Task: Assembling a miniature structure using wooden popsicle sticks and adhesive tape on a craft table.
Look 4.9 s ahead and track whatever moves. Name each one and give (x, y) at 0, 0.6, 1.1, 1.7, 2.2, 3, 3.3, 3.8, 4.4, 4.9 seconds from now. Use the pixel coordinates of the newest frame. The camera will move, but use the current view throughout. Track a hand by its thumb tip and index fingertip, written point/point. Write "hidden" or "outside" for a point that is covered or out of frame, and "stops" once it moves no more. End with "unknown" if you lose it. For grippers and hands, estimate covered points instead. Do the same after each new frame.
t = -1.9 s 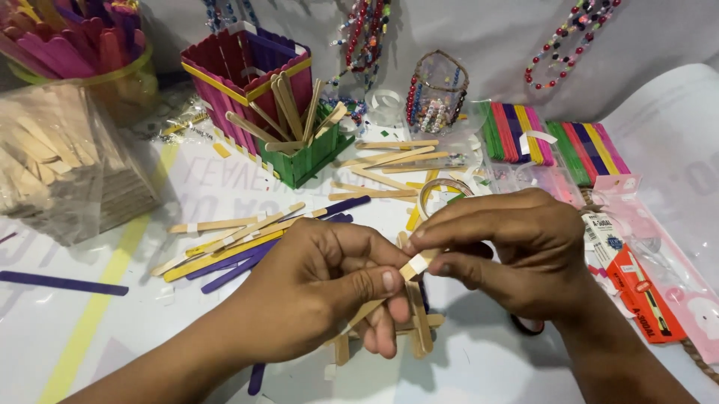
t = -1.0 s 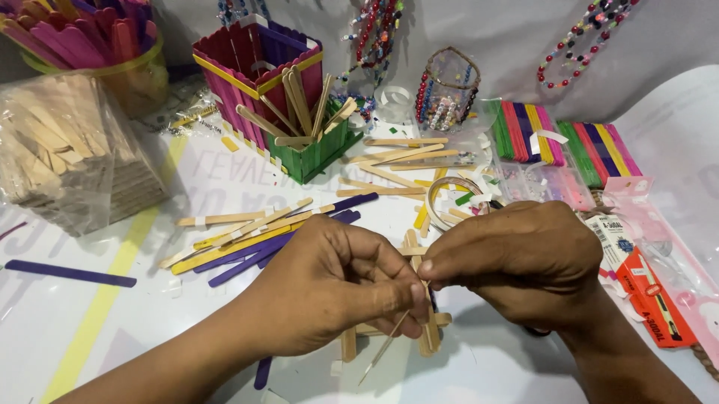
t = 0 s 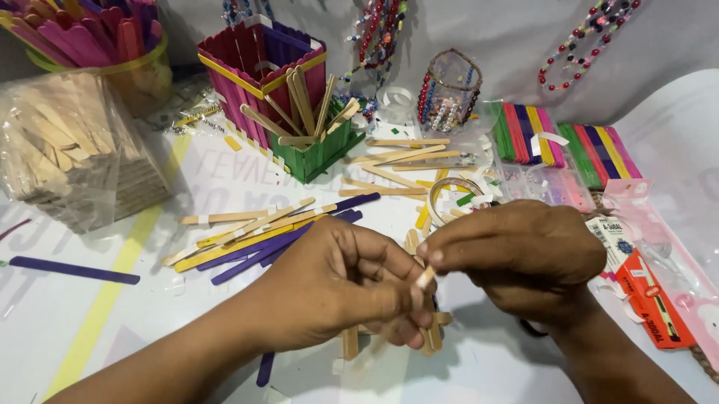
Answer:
plain wooden popsicle stick with white tape pieces: (399, 314) (430, 309) (425, 277) (433, 279) (435, 284) (420, 289) (416, 307) (409, 314) (373, 327) (363, 336)
left hand: (419, 304)/(432, 303) (427, 303)/(433, 275) (428, 288)/(412, 278) (431, 294)/(423, 283) (433, 299)/(425, 293) (427, 278)/(436, 284) (426, 272)/(427, 287) (420, 276)/(428, 282) (410, 284)/(416, 298) (395, 297)/(403, 321)
right hand: (457, 256)/(440, 258) (451, 247)/(444, 228) (425, 266)/(431, 252) (442, 252)/(451, 256) (438, 269)/(453, 279) (456, 233)/(454, 254) (433, 252)/(459, 281) (437, 247)/(450, 269) (442, 307)/(427, 307) (402, 315)/(389, 303)

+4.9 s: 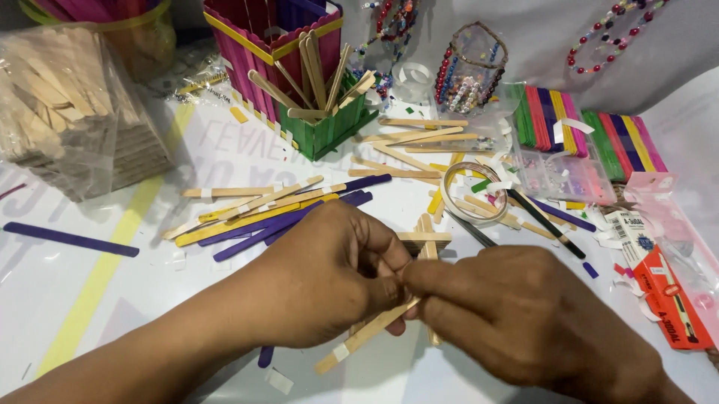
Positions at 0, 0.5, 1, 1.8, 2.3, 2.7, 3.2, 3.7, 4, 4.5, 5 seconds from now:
plain wooden popsicle stick with white tape pieces: (374, 327) (376, 322) (380, 326) (374, 318) (380, 312) (380, 313) (396, 282) (396, 272) (414, 250) (410, 262) (399, 294)
left hand: (410, 287)/(417, 313) (400, 299)/(415, 303) (419, 276)/(420, 285) (405, 289)/(423, 286) (414, 280)/(425, 277) (416, 277)/(423, 273) (422, 253)/(433, 258) (416, 267)/(415, 267) (406, 257)/(398, 267) (398, 266)/(390, 280) (417, 250)/(417, 264)
right hand: (418, 307)/(403, 294) (435, 290)/(433, 315) (442, 302)/(440, 306) (438, 296)/(440, 307) (445, 278)/(438, 279) (448, 304)/(440, 283) (452, 235)/(445, 214) (441, 234)/(446, 223) (430, 240)/(437, 232) (426, 239)/(427, 229) (441, 231)/(444, 207)

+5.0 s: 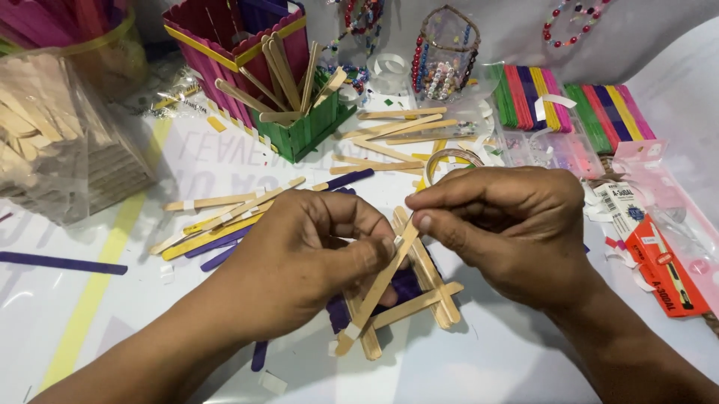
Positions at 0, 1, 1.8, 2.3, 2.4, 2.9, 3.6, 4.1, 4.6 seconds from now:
plain wooden popsicle stick with white tape pieces: (379, 285) (410, 254) (408, 262) (396, 244) (396, 245) (418, 260) (412, 255) (432, 266) (416, 269)
left hand: (394, 241)/(395, 254) (398, 251)/(398, 267) (396, 253)/(397, 265) (384, 218)/(392, 225) (388, 218)/(396, 219) (398, 229)/(412, 243) (410, 239)/(406, 251) (402, 241)/(408, 256) (394, 237)/(400, 262)
right hand: (415, 220)/(415, 196) (404, 244)/(422, 250) (406, 253)/(423, 251) (408, 240)/(409, 208) (409, 240)/(412, 211) (412, 230)/(421, 242) (406, 243)/(414, 254) (418, 247)/(418, 246) (402, 241)/(405, 230)

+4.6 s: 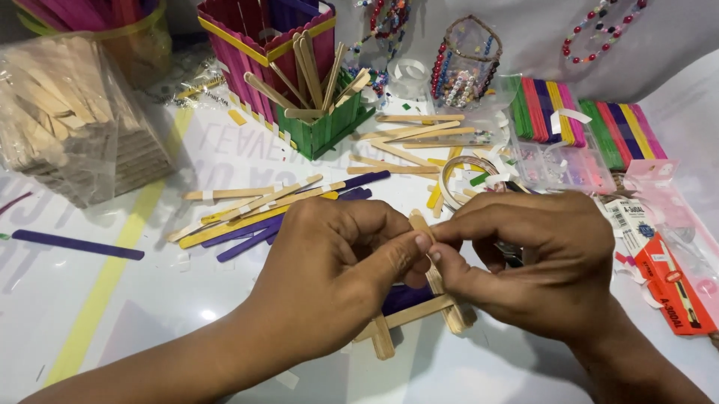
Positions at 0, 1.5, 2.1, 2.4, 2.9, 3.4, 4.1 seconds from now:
plain wooden popsicle stick with white tape pieces: (442, 269) (451, 289) (448, 273) (450, 273) (437, 221) (440, 231) (445, 267)
left hand: (422, 237)/(425, 263) (431, 246)/(428, 279) (431, 240)/(441, 256) (432, 249)/(440, 266) (411, 205)/(417, 198) (418, 213)/(425, 215) (431, 242)/(426, 270)
right hand: (427, 242)/(432, 231) (450, 232)/(436, 239) (437, 253)/(438, 231) (423, 261)/(435, 236) (429, 223)/(447, 233) (431, 248)/(445, 248) (430, 241)/(437, 225)

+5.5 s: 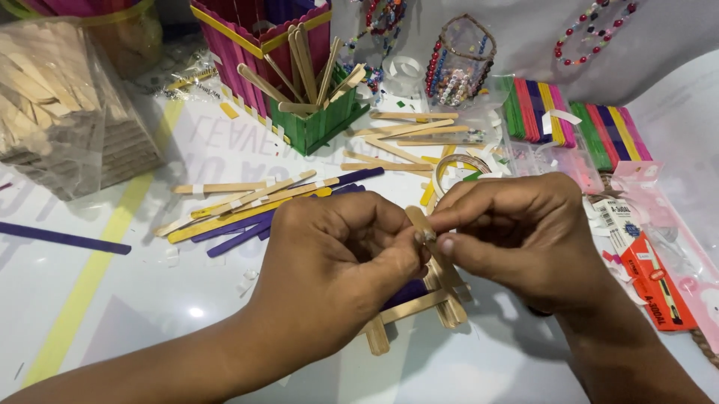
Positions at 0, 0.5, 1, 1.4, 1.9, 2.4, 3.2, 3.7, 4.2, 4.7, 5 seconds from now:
plain wooden popsicle stick with white tape pieces: (437, 252) (441, 256) (439, 273) (434, 268) (435, 268) (441, 270) (437, 267) (442, 283) (439, 265) (435, 250) (430, 247)
left hand: (420, 242)/(416, 260) (427, 238)/(432, 257) (426, 256)/(411, 270) (414, 244)/(404, 269) (414, 249)/(394, 273) (415, 255)/(408, 270) (410, 252)/(404, 263) (426, 255)/(421, 272) (422, 228)/(427, 237) (427, 230)/(428, 225) (419, 231)/(419, 237)
right hand: (437, 249)/(433, 222) (424, 252)/(433, 233) (419, 245)/(443, 254) (442, 234)/(436, 229) (431, 230)/(438, 240) (439, 226)/(435, 236) (436, 243)/(432, 246) (444, 264)/(441, 258) (430, 266)/(430, 247) (434, 250)/(434, 223) (423, 243)/(430, 228)

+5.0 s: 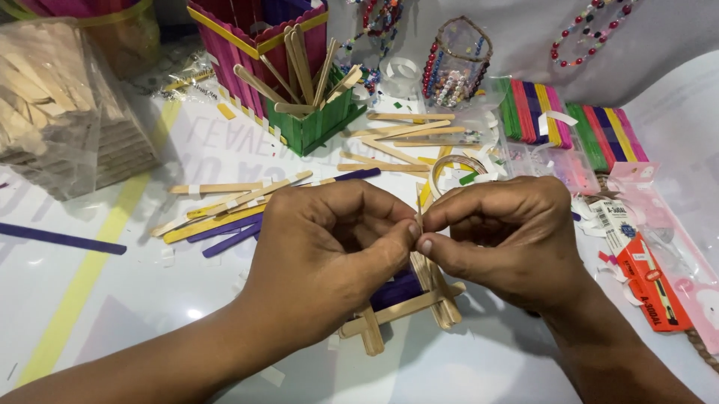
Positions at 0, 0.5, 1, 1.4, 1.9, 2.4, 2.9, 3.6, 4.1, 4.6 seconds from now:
plain wooden popsicle stick with white tape pieces: (426, 247) (416, 244) (413, 242) (423, 255) (431, 248) (431, 234) (424, 224) (424, 210) (425, 207) (417, 219)
left hand: (415, 230)/(414, 236) (406, 230)/(402, 241) (401, 239)/(395, 244) (401, 248)/(399, 243) (403, 224)/(399, 232) (398, 214)/(397, 220) (409, 204)/(403, 224) (378, 166)/(388, 206) (396, 187)/(399, 211) (395, 195)/(392, 224)
right hand: (419, 243)/(426, 228) (413, 240)/(423, 227) (412, 244)/(420, 238) (418, 245)/(418, 243) (425, 231)/(423, 241) (423, 223)/(429, 233) (420, 217)/(423, 221) (417, 213)/(425, 209) (427, 210)/(435, 212) (419, 220)/(430, 219)

